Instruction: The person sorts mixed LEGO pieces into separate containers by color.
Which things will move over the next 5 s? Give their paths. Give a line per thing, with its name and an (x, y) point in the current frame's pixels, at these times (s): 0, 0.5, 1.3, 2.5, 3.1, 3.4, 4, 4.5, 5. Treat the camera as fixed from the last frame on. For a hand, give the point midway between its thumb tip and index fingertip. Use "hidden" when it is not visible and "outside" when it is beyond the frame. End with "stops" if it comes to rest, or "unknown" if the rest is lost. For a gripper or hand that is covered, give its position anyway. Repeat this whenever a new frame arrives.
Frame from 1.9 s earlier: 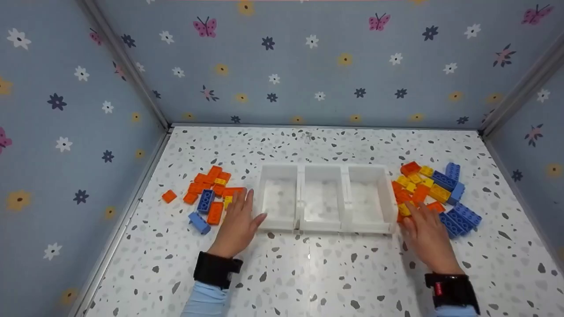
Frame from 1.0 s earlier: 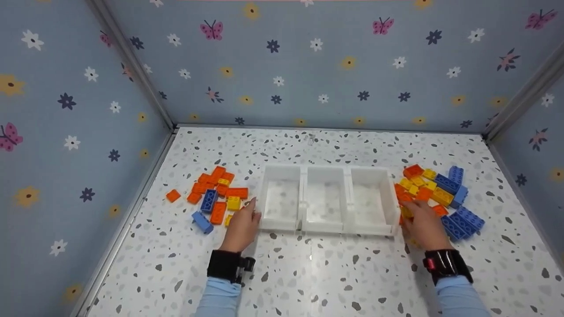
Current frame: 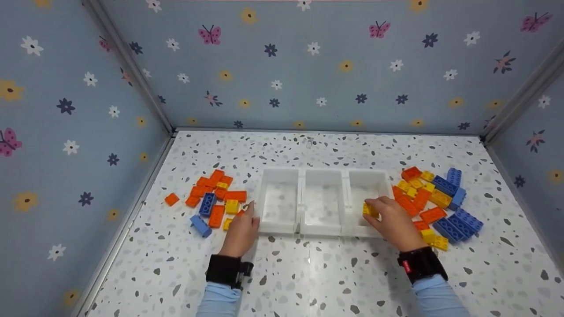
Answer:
flat orange LEGO brick: (407, 205) (407, 205) (412, 188) (322, 212) stops
small yellow LEGO brick: (429, 236) (429, 236) (429, 236) (429, 236) (429, 236) (428, 235) (398, 207) (372, 216) (376, 212)
right hand: (357, 205) (391, 194) (404, 189) (373, 196) (411, 222) (412, 227) (388, 201) (364, 208) (400, 200)

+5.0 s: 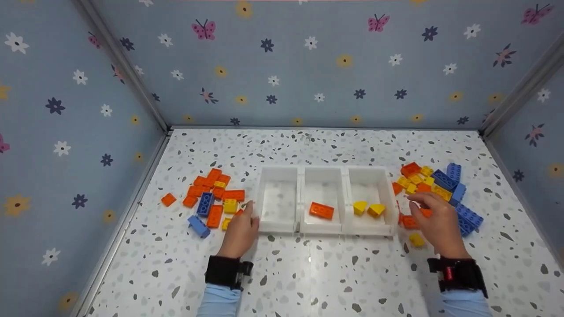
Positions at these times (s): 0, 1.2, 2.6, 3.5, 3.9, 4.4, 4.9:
small yellow LEGO brick: (417, 240) (415, 238) (364, 215) stops
long blue LEGO brick: (205, 204) (205, 204) (205, 204) (206, 199) (206, 201) (246, 189) (286, 206)
left hand: (249, 204) (250, 204) (250, 204) (206, 194) (202, 200) (242, 186) (278, 206)
right hand: (401, 197) (402, 234) (386, 190) (382, 201) stops

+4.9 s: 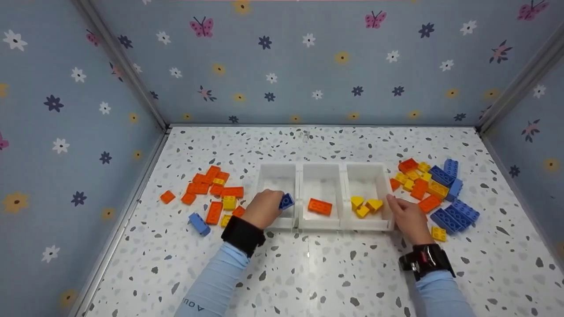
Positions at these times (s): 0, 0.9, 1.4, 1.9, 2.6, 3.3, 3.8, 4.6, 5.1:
square yellow LEGO brick: (229, 203) (229, 203) (230, 202) (232, 202) (268, 186) (330, 201) (372, 211) stops
long blue LEGO brick: (199, 225) (199, 225) (199, 225) (199, 225) (199, 225) (199, 225) (199, 225) (204, 218) (254, 196)
left hand: (277, 202) (221, 184) (227, 193) (231, 194) (269, 181) (368, 197) (314, 183) (206, 211) (251, 193)

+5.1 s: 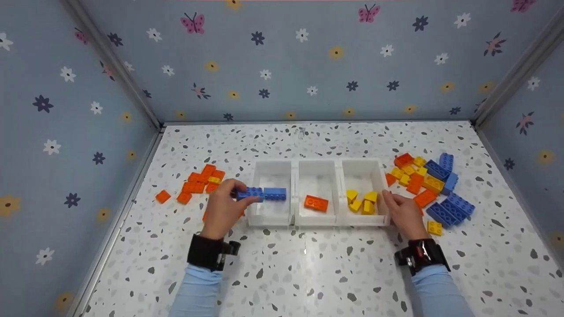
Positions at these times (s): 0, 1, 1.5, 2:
long blue LEGO brick: (249, 194) (266, 209) stops
left hand: (246, 191) (235, 185) (211, 196) (214, 195)

